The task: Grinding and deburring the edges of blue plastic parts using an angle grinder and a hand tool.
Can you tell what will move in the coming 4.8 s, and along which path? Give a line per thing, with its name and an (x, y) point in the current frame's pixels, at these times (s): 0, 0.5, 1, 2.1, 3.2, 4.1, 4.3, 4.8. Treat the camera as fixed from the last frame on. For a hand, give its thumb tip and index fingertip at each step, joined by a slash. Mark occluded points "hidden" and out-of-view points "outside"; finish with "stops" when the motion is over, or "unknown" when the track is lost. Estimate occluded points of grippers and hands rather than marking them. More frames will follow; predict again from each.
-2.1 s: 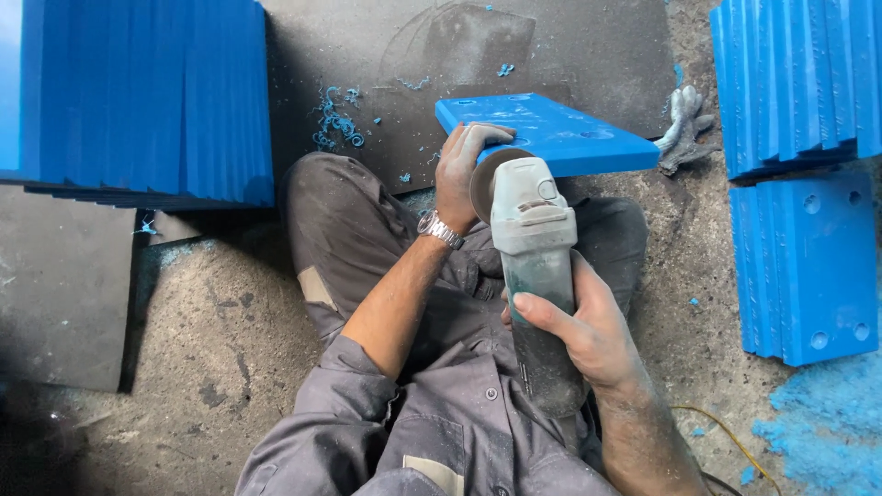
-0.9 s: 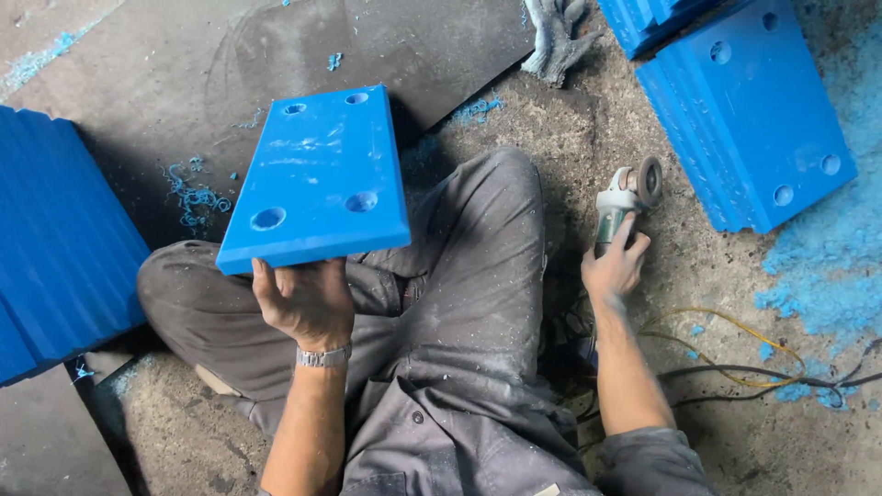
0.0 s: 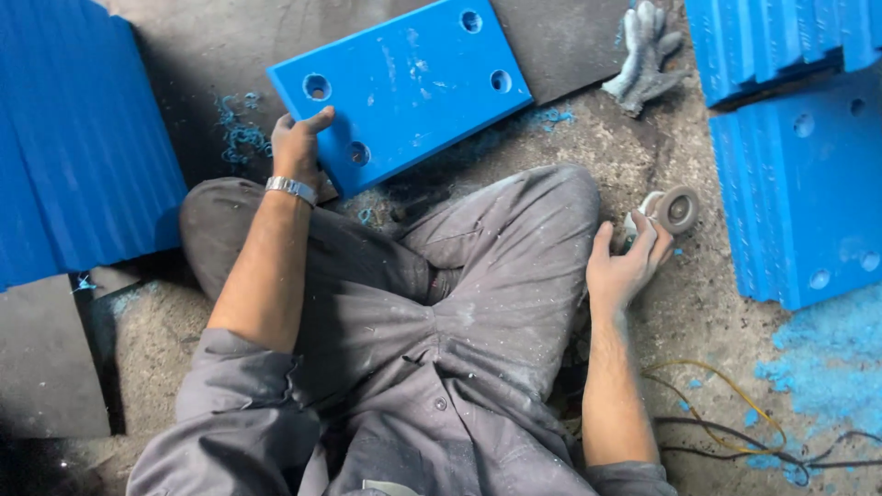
angle grinder: (639, 241) (619, 243) stops
hand deburring tool: hidden (405, 223) (393, 150) (347, 139) (354, 128) (342, 91) (333, 102) (302, 83)
left hand: (330, 110)/(319, 102) (314, 111)/(296, 96) (378, 175)/(309, 148) (385, 174)/(304, 148) (385, 165)/(317, 156) (386, 168)/(296, 146) stops
right hand: (599, 226)/(628, 213) (411, 222)/(406, 212) (403, 152)/(416, 132) (346, 149)/(342, 136) (346, 123)/(358, 115) (339, 98)/(349, 87) (327, 113)/(339, 103) (304, 90)/(307, 78)

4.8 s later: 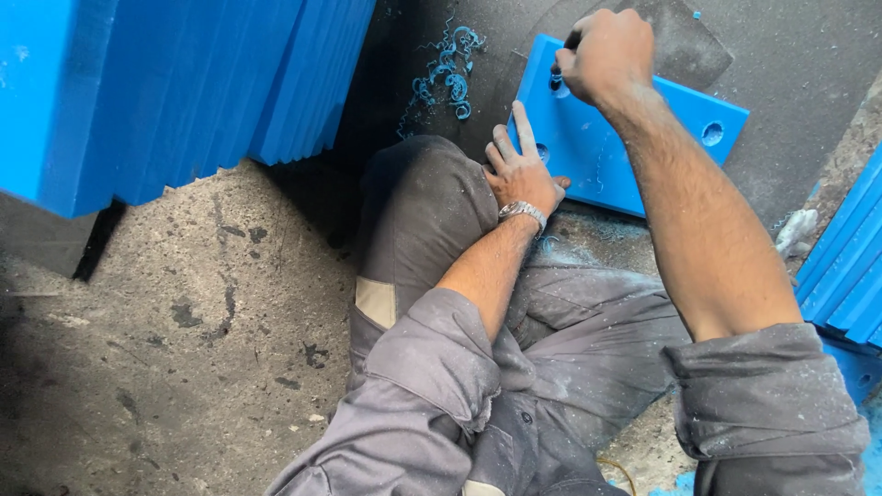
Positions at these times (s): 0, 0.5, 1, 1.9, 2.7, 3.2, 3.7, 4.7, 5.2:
hand deburring tool: (569, 48) (602, 98) (768, 174) (733, 177) (746, 139) (727, 175) (732, 214) (684, 203) (722, 213)
left hand: (566, 186)/(510, 103) (567, 185)/(515, 105) (601, 213)/(641, 170) (604, 207)/(658, 165) (605, 192)/(655, 162) (612, 213)/(659, 162) (609, 215)/(660, 160) stops
right hand: (564, 56)/(576, 47) (607, 88)/(622, 86) (752, 173)/(767, 167) (723, 175)/(737, 173) (741, 135)/(757, 134) (735, 163)/(742, 169) (730, 205)/(737, 201) (681, 204)/(687, 209) (725, 209)/(731, 212)

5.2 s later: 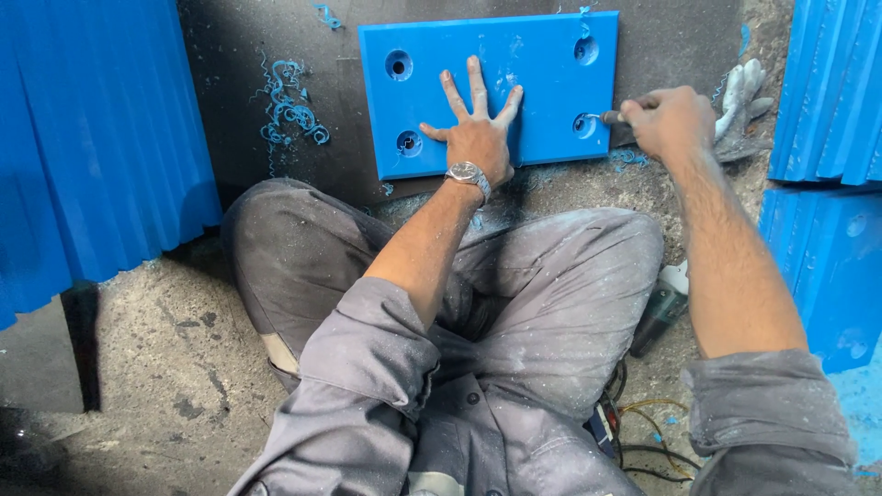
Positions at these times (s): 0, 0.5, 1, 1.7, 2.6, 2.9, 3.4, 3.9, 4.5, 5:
blue plastic plate with four holes: (489, 94) (489, 94) (484, 68) (472, 128) outside outside outside outside outside hidden
hand deburring tool: (628, 113) (504, 184) (468, 202) stops
left hand: (502, 164)/(523, 89) (481, 161)/(488, 103) (400, 110)/(354, 103) (327, 183)/(316, 182) outside outside outside outside (560, 301)/(547, 266) (682, 357)/(674, 318)
right hand: (623, 110)/(637, 108) (512, 188)/(517, 171) (579, 94)/(574, 107) (638, 166)/(630, 124) outside outside outside outside (624, 318)/(629, 301) (701, 319)/(738, 324)

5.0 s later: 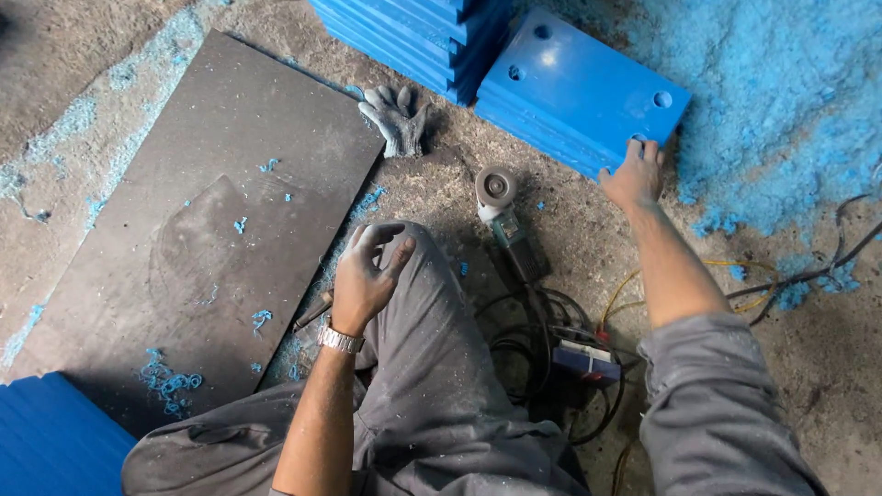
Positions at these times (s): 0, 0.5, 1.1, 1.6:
blue plastic plate with four holes: (586, 90) (616, 115) (552, 149) (269, 295)
left hand: (411, 243)/(396, 227) (402, 258)/(391, 246) (383, 265)/(361, 242) (299, 302)/(286, 280)
right hand: (600, 173)/(630, 143) (622, 197)/(648, 156) (652, 206)/(658, 182) (386, 251)/(352, 228)

